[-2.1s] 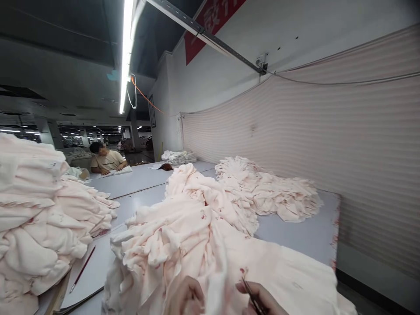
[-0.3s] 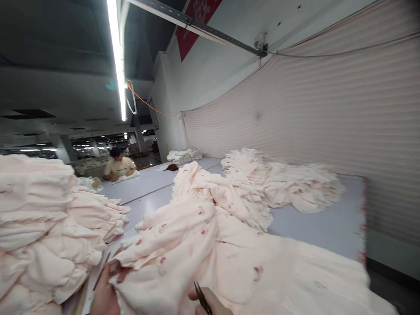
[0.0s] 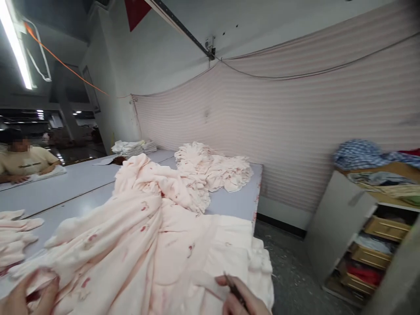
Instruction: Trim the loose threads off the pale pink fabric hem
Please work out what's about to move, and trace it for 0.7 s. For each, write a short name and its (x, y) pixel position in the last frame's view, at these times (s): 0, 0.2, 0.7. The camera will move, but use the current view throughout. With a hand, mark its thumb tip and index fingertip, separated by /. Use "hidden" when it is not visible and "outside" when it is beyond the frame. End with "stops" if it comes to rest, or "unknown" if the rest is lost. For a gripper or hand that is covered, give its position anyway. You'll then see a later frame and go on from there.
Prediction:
pale pink printed fabric bundle: (159, 255) (177, 249) (224, 233)

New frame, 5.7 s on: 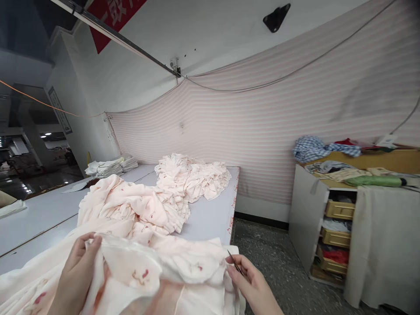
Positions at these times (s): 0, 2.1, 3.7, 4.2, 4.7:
black thread snips: (239, 267) hidden hidden (196, 277) (259, 269)

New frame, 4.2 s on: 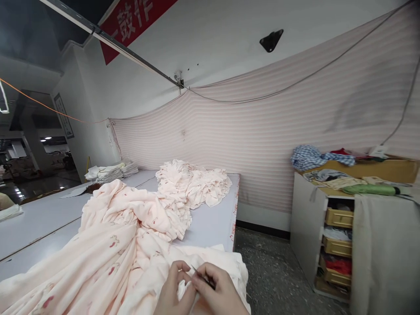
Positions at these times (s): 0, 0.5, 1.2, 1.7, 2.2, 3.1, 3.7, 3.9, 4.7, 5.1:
black thread snips: (205, 279) (264, 274) (248, 267) (242, 296) (232, 291) (213, 281) (208, 285) (207, 286) (245, 288) (249, 282)
pale pink printed fabric bundle: (164, 276) (169, 277) (188, 268) (181, 276) (177, 282) (173, 275) (169, 274) (169, 273) (171, 286) (176, 284)
left hand: (196, 278)/(191, 275) (152, 237)/(150, 235) (199, 262)/(199, 269) unknown
right hand: (195, 277)/(197, 280) (256, 267)/(254, 260) (242, 274)/(239, 256) (241, 306)/(233, 293) unknown

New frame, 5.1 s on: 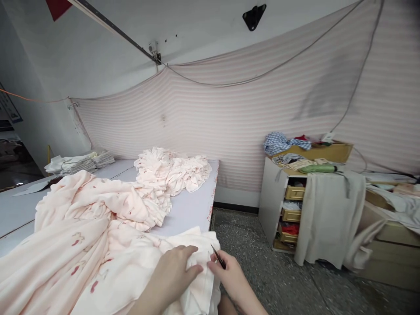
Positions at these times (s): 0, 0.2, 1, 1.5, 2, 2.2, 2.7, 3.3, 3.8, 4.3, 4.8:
black thread snips: (219, 257) (218, 262) (210, 286) (200, 289) (207, 285) (204, 288) (200, 277) (186, 270) (188, 275) (187, 273) (197, 250)
pale pink printed fabric bundle: (148, 271) (149, 262) (145, 265) (143, 266) (143, 268) (144, 268) (143, 268) (139, 267) (139, 267) (138, 272) (137, 292)
left hand: (198, 265)/(200, 251) (193, 254)/(197, 260) (172, 284)/(175, 288) (168, 292)/(173, 295) (167, 290)/(172, 293) (167, 289)/(173, 293) (170, 279)/(174, 279) (170, 274)/(171, 268) (168, 266)/(167, 269) (170, 267)/(169, 270) (149, 242)/(149, 245)
right hand: (211, 263)/(213, 266) (208, 259)/(210, 268) (199, 288)/(201, 290) (193, 292)/(187, 295) (196, 288)/(189, 289) (196, 295)/(189, 290) (193, 279)/(191, 282) (177, 264)/(176, 275) (180, 280)/(176, 272) (178, 276)/(174, 274) (188, 250)/(188, 260)

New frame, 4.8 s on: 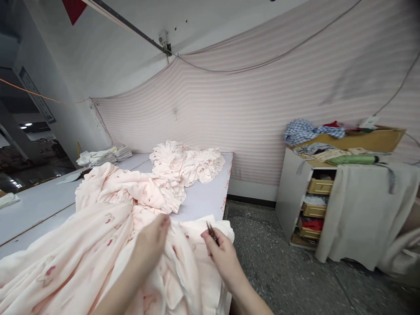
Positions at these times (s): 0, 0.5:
black thread snips: (213, 234) (229, 250)
left hand: (169, 223)/(169, 226) (142, 206)/(151, 219)
right hand: (204, 233)/(204, 242) (220, 251)/(220, 252)

